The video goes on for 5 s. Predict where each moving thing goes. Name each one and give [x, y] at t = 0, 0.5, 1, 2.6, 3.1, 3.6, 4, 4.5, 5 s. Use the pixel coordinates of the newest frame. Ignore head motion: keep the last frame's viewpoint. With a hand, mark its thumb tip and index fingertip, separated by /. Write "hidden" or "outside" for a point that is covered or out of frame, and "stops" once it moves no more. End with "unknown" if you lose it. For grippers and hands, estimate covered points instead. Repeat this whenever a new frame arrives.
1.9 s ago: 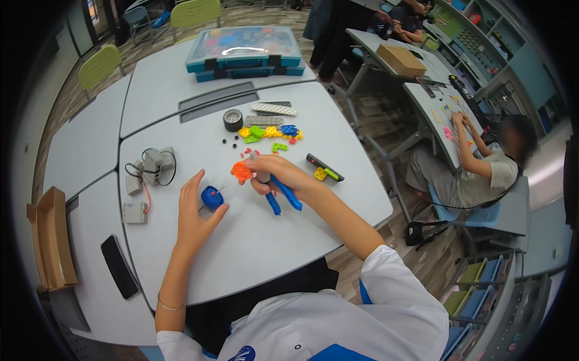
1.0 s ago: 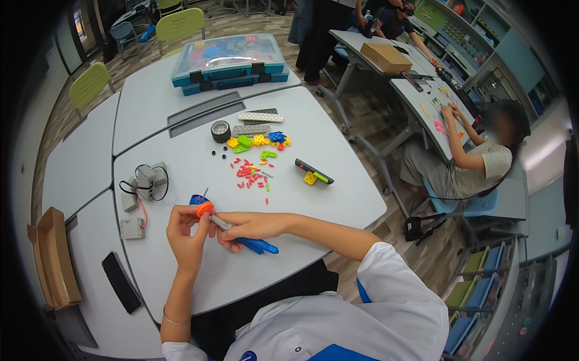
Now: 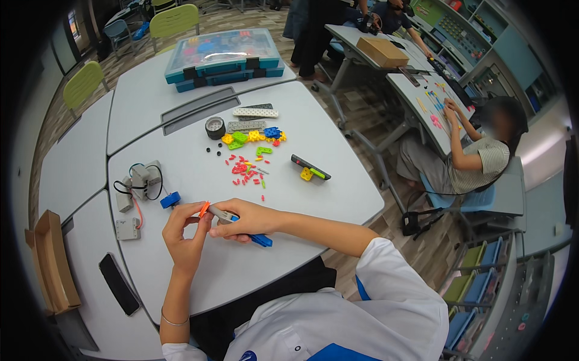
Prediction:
blue-handled grey pliers: [238, 224] [239, 227] [238, 232] [255, 246] [258, 254] [256, 254] [255, 252] [259, 234] [270, 175]
orange gear: [204, 209] [205, 215] [200, 218] [201, 212] hidden hidden hidden hidden [208, 157]
left hand: [207, 215]/[203, 203] [209, 218]/[211, 201] [201, 218]/[209, 212] [214, 201]/[215, 199] [241, 175]/[240, 167] [235, 173]/[240, 166] [248, 166]/[244, 161] [240, 152]/[243, 152] [237, 149]/[239, 143]
right hand: [210, 231]/[213, 231] [212, 238]/[215, 233] [210, 243]/[217, 240] [233, 263]/[232, 268] [238, 277]/[239, 281] [233, 273]/[235, 278] [232, 271]/[236, 277] [233, 247]/[232, 251] [247, 171]/[245, 172]

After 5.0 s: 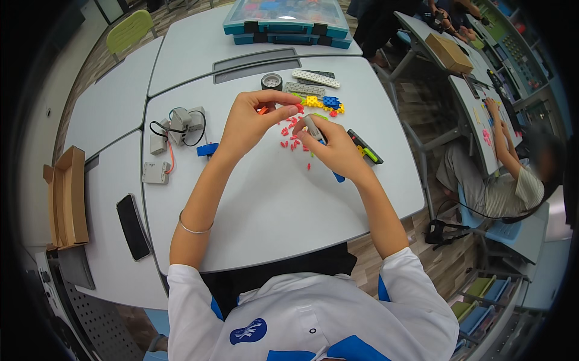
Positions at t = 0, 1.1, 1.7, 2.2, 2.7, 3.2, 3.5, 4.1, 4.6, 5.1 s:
blue-handled grey pliers: [323, 144] [324, 134] [325, 134] [316, 101] [310, 85] [296, 154] [295, 158] [293, 156] [292, 160] [285, 183]
orange gear: [263, 110] hidden [299, 124] [293, 91] [276, 77] [270, 78] stops
blue wheel hub: [207, 150] [207, 150] [209, 149] [211, 149] [213, 136] [247, 149] [249, 148] [255, 146] [253, 155] [242, 183]
long grey axle with black bushing: [211, 160] [211, 160] [210, 161] [210, 162] [223, 151] [246, 149] [242, 151] [237, 141] [231, 153] [220, 182]
left hand: [295, 110]/[297, 104] [289, 107]/[293, 110] [272, 108]/[263, 99] [217, 156]/[210, 136] [221, 140]/[215, 131] [237, 142]/[251, 145] [234, 144]/[250, 145] [240, 150]/[246, 144] [246, 153]/[245, 159] [239, 177]/[242, 188]
right hand: [300, 134]/[297, 135] [300, 127]/[305, 120] [298, 128]/[303, 122] [291, 92]/[299, 89] [284, 67]/[292, 70] [268, 141]/[268, 145] [265, 146]/[263, 146] [267, 150]/[269, 152] [263, 159]/[268, 161] [253, 181]/[266, 188]

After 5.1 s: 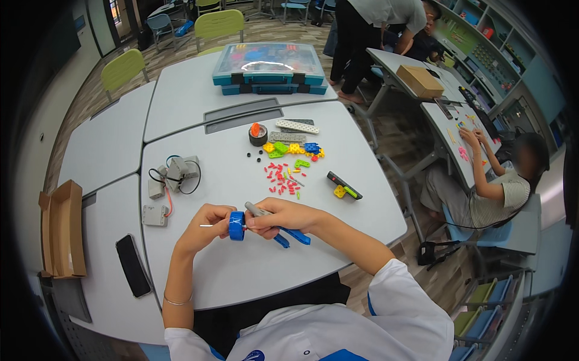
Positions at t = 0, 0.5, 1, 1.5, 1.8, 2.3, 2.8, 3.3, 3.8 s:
blue-handled grey pliers: [275, 224] [277, 220] [280, 217] [279, 220] [278, 221] [284, 208] [293, 199] [264, 160] [236, 132]
blue wheel hub: [237, 226] [238, 222] [246, 214] [245, 219] [246, 218] [249, 210] [264, 193] [235, 154] [228, 148]
long grey axle with black bushing: [218, 226] [220, 223] [232, 216] [232, 220] [242, 215] [258, 208] [246, 202] [191, 165] [198, 167]
left hand: [234, 221]/[237, 231] [233, 220]/[230, 228] [234, 219]/[234, 222] [235, 223]/[233, 227] [237, 220]/[236, 225] [238, 211]/[242, 219] [232, 206]/[236, 221] [193, 183]/[208, 183] [202, 183]/[214, 182]
right hand: [247, 224]/[259, 230] [249, 220]/[261, 226] [253, 215]/[264, 221] [252, 221]/[261, 227] [250, 219]/[261, 222] [255, 199]/[246, 201] [276, 183]/[263, 183] [240, 152]/[247, 145] [232, 142]/[241, 135]

